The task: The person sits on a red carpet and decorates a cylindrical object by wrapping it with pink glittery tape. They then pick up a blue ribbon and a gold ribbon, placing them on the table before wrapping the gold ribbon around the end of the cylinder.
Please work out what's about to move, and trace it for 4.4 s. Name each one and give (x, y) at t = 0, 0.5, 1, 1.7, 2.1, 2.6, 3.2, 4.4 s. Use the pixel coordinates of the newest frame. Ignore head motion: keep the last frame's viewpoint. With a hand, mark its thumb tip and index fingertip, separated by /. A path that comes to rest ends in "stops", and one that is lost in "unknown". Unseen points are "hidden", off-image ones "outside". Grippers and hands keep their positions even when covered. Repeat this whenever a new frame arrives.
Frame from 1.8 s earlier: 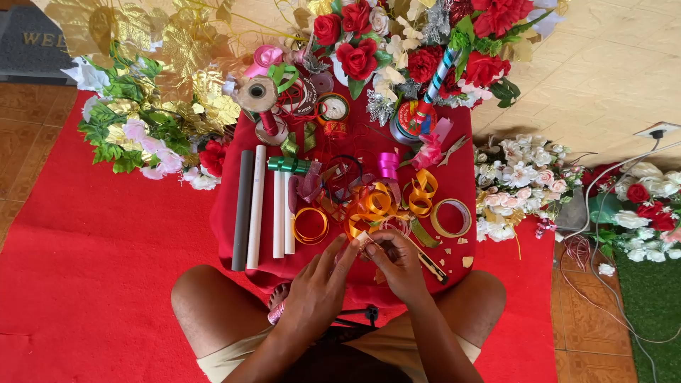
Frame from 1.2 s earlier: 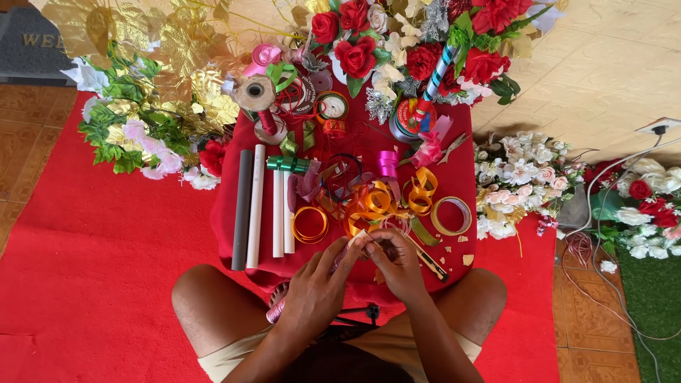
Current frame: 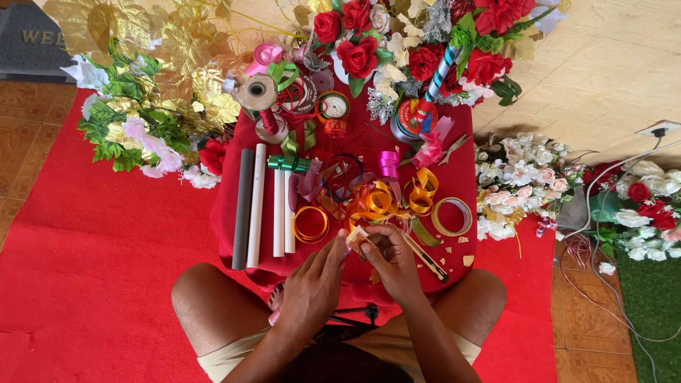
left hand: (341, 265)/(341, 233) (340, 264)/(339, 232) (324, 267)/(353, 237) (326, 265)/(344, 234) (323, 267)/(346, 235) (327, 265)/(352, 240) (324, 268)/(356, 242) (343, 265)/(353, 240)

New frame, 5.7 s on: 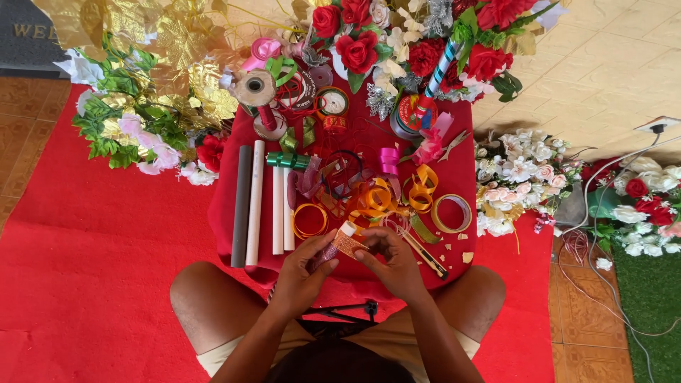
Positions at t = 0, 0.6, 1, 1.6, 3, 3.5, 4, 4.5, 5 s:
pink glitter-wrapped tube: (314, 263) (315, 273) (321, 280) (321, 283) (316, 279) (315, 278) (316, 278) (311, 285) (310, 283)
gold glitter ribbon strip: (350, 246) (359, 258) (370, 263) (366, 257) (362, 255) (359, 258) (360, 260) (357, 281) (359, 272)
left hand: (336, 262)/(335, 230) (340, 278)/(352, 247) (350, 285)/(362, 268) (349, 285)/(360, 271) (342, 285)/(348, 264) (339, 280)/(348, 258) (343, 278)/(348, 262) (335, 282)/(346, 265) (339, 298)/(349, 262)
right hand: (359, 253)/(360, 236) (367, 256)/(363, 250) (368, 266)/(367, 251) (371, 252)/(363, 249) (366, 258)/(367, 240) (363, 265)/(364, 245) (364, 267)/(364, 249) (361, 292)/(356, 258) (362, 279)/(358, 260)

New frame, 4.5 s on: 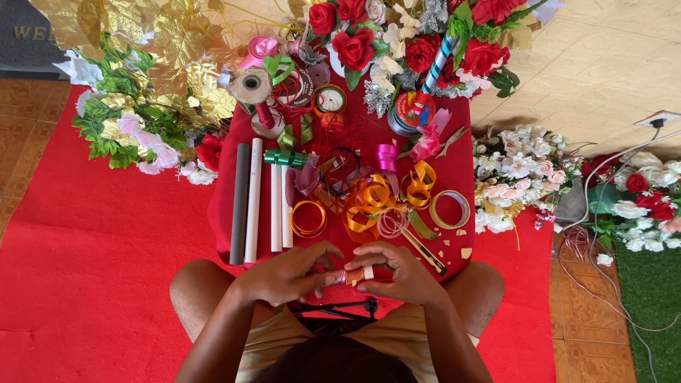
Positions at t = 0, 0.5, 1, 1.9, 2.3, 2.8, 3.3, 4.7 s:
pink glitter-wrapped tube: (309, 281) (308, 280) (306, 276) (307, 276) (307, 275) (308, 274) (306, 275) (326, 269)
gold glitter ribbon strip: (354, 277) (357, 268) (361, 266) (353, 271) (355, 268) hidden hidden (316, 224)
left hand: (332, 278)/(343, 261) (337, 293)/(346, 258) (343, 281)/(344, 257) (342, 282)/(346, 261) (341, 279)/(343, 255) (342, 277)/(343, 251) (340, 278)/(342, 254) (305, 232)/(305, 210)
right hand: (358, 288)/(353, 254) (360, 276)/(355, 256) (360, 272)/(353, 259) (360, 276)/(350, 271) (360, 267)/(352, 266) (357, 271)/(351, 267) (354, 278)/(348, 269) (334, 314)/(326, 296)

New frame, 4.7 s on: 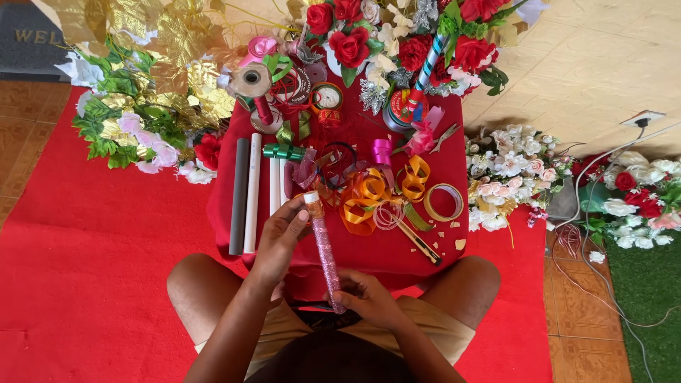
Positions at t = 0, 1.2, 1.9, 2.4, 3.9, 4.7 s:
pink glitter-wrapped tube: (325, 252) (324, 266) (333, 270) (321, 277) (334, 251) (344, 235)
gold glitter ribbon strip: (315, 210) (310, 231) (326, 228) (309, 238) (326, 207) (338, 192)
left hand: (304, 216)/(304, 197) (314, 252)/(322, 236) (298, 250)/(310, 232) (302, 245)/(303, 234) (333, 268)/(337, 250) (344, 252)/(346, 235)
right hand: (333, 295)/(325, 280) (338, 316)/(338, 293) (338, 331)/(340, 305) (332, 332)/(335, 303) (351, 314)/(334, 296) (358, 280)/(347, 287)

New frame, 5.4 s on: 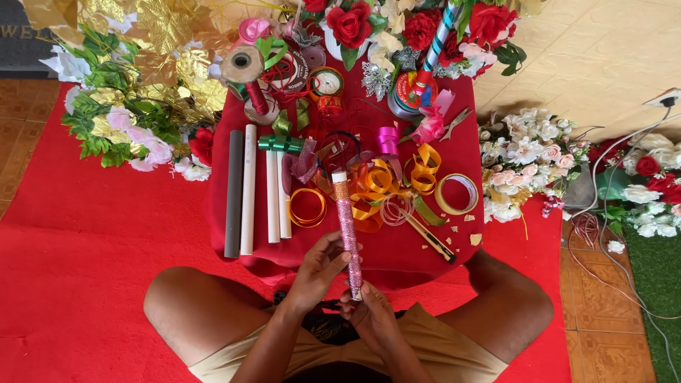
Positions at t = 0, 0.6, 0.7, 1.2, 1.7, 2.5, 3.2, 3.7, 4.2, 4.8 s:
pink glitter-wrapped tube: (348, 236) (343, 242) (343, 245) (322, 255) (284, 266) (348, 260) (362, 238) (371, 240) (372, 240) (370, 250)
gold glitter ribbon strip: (340, 190) (333, 193) (335, 195) (310, 208) (266, 220) (341, 213) (333, 226) (332, 228) (331, 228) (329, 236)
left hand: (348, 256)/(352, 235) (337, 259)/(340, 233) (329, 254)/(337, 231) (318, 255)/(329, 235) (280, 261)/(288, 250) (341, 260)/(352, 251) (316, 288)/(324, 281) (317, 286)/(325, 280) (322, 288)/(327, 279) (317, 255)/(314, 240)
right hand: (364, 286)/(351, 292) (360, 297)/(352, 290) (359, 299)/(352, 291) (344, 307)/(330, 297) (348, 261)/(344, 249) (345, 287)/(350, 267) (390, 255)/(380, 235) (416, 250)/(414, 222) (414, 265)/(417, 244) (418, 270)/(418, 261)

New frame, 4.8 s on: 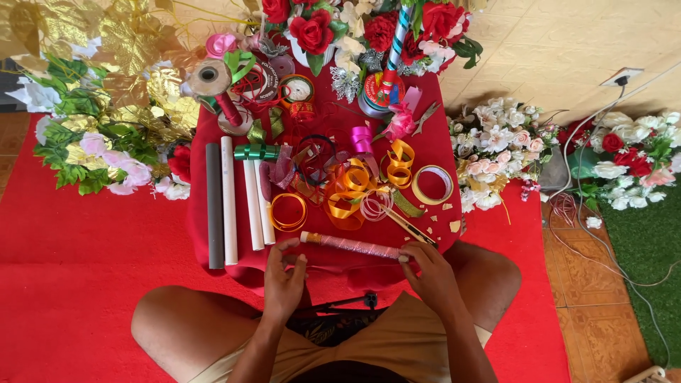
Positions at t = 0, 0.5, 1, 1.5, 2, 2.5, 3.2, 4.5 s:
dark blue ribbon: (315, 157) (315, 157) (315, 157) (315, 157) (315, 157) (314, 159) (326, 128) (344, 314)
left hand: (302, 256)/(298, 243) (311, 256)/(305, 233) (299, 257)/(294, 237) (288, 273)/(290, 262) (303, 293)/(307, 286) (305, 287)/(307, 284) (304, 287)/(306, 283) (354, 319)/(354, 309)
right hand: (402, 261)/(401, 252) (403, 261)/(401, 251) (398, 248)/(392, 235) (399, 246)/(397, 228) (391, 208)/(385, 193) (326, 176)/(317, 164) (349, 118)/(347, 114) (349, 308)/(351, 308)

